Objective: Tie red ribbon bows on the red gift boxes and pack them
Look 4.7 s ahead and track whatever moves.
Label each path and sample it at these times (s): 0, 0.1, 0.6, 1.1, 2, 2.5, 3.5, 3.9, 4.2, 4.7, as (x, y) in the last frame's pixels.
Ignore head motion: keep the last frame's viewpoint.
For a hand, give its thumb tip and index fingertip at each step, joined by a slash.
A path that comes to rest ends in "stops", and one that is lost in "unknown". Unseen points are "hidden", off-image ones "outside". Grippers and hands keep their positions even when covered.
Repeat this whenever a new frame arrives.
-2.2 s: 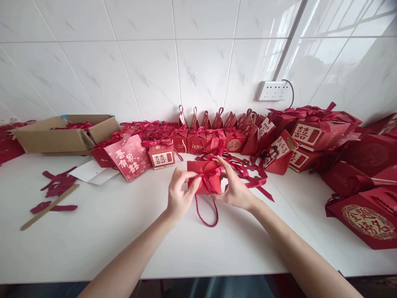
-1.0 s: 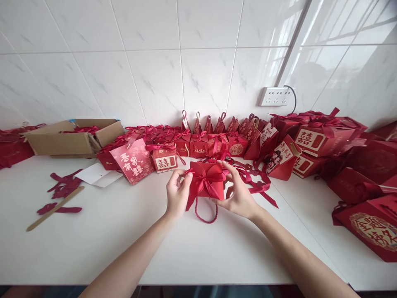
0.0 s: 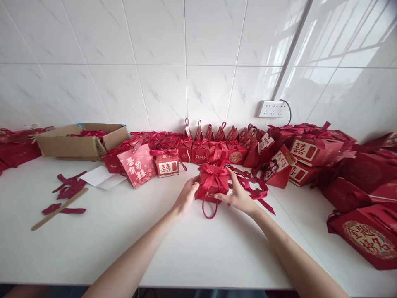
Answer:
red gift box with satin bow, gold emblem and cord handle: (213, 181) (215, 182) (219, 174) (222, 180) (211, 185) stops
left hand: (199, 181)/(203, 176) (202, 184)/(203, 176) (214, 202)/(202, 169) (216, 211)/(198, 171) (199, 181)/(195, 178) (211, 198)/(213, 199) (211, 202)/(215, 204) stops
right hand: (215, 195)/(224, 166) (216, 194)/(225, 166) (232, 184)/(230, 183) (237, 189)/(218, 185) (218, 199)/(220, 169) (218, 196)/(224, 167) (218, 196)/(227, 169) stops

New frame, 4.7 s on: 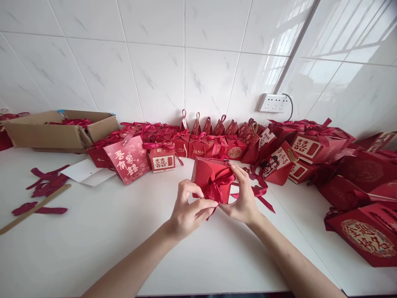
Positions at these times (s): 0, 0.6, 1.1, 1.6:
red gift box with satin bow, gold emblem and cord handle: (213, 182) (213, 186) (216, 190) (216, 189)
left hand: (210, 200)/(216, 205) (213, 209)/(218, 217) (216, 222)/(218, 230) (216, 221)/(216, 227)
right hand: (218, 195)/(231, 165) (215, 202)/(241, 168) (218, 210)/(246, 172) (217, 206)/(245, 171)

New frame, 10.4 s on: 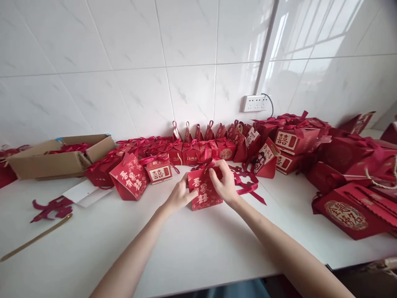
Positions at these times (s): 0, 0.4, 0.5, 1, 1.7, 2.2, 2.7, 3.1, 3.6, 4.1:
red floral triangular gift box with ribbon loop: (204, 188) (206, 202) (201, 205) (199, 208) stops
left hand: (197, 190)/(196, 179) (200, 191)/(198, 184) (198, 189)/(194, 182) (197, 196)/(205, 182) stops
right hand: (211, 170)/(212, 173) (210, 184)/(210, 187) (206, 188)/(206, 191) (207, 195)/(199, 193) (206, 198)/(206, 193) (205, 193)/(205, 195) (206, 194)/(204, 194) (206, 193)/(204, 196) stops

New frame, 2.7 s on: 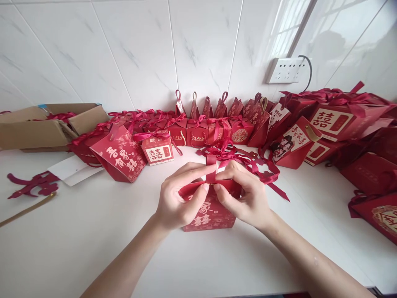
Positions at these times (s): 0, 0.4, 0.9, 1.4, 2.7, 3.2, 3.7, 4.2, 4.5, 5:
red floral triangular gift box with ribbon loop: (208, 206) (209, 208) (208, 209) (209, 209) (235, 169) (219, 162) (225, 171) (205, 200) (206, 208) (206, 210)
left hand: (205, 184)/(220, 168) (207, 187)/(221, 168) (207, 186)/(220, 168) (206, 186)/(221, 170) (217, 199)/(194, 155) (191, 158)/(195, 164) (186, 160)/(191, 172) (201, 172)/(184, 156) (208, 180)/(197, 176) (207, 183)/(217, 178)
right hand: (218, 185)/(215, 186) (219, 184)/(215, 189) (221, 185)/(215, 187) (219, 185)/(217, 190) (261, 143)/(251, 146) (248, 147)/(240, 150) (243, 148)/(238, 157) (224, 170)/(226, 174) (221, 179)/(219, 172) (220, 180)/(217, 177)

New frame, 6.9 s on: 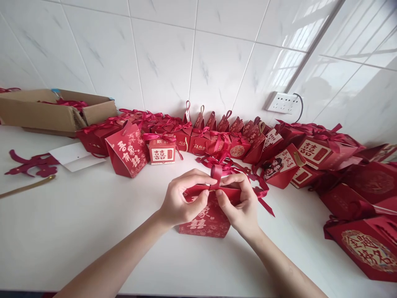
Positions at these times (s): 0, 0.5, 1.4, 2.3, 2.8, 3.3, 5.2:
red floral triangular gift box with ribbon loop: (205, 212) (205, 212) (206, 211) (206, 211) (204, 203) (234, 160) (239, 184)
left hand: (208, 191)/(218, 186) (209, 189)/(218, 186) (208, 190)/(218, 185) (208, 189)/(218, 186) (201, 180)/(208, 176) (213, 186)/(206, 161) (216, 201)/(211, 169)
right hand: (219, 189)/(224, 186) (219, 189)/(226, 190) (219, 190)/(227, 190) (220, 192)/(223, 183) (215, 191)/(220, 175) (255, 163)/(257, 159) (242, 176)/(236, 178)

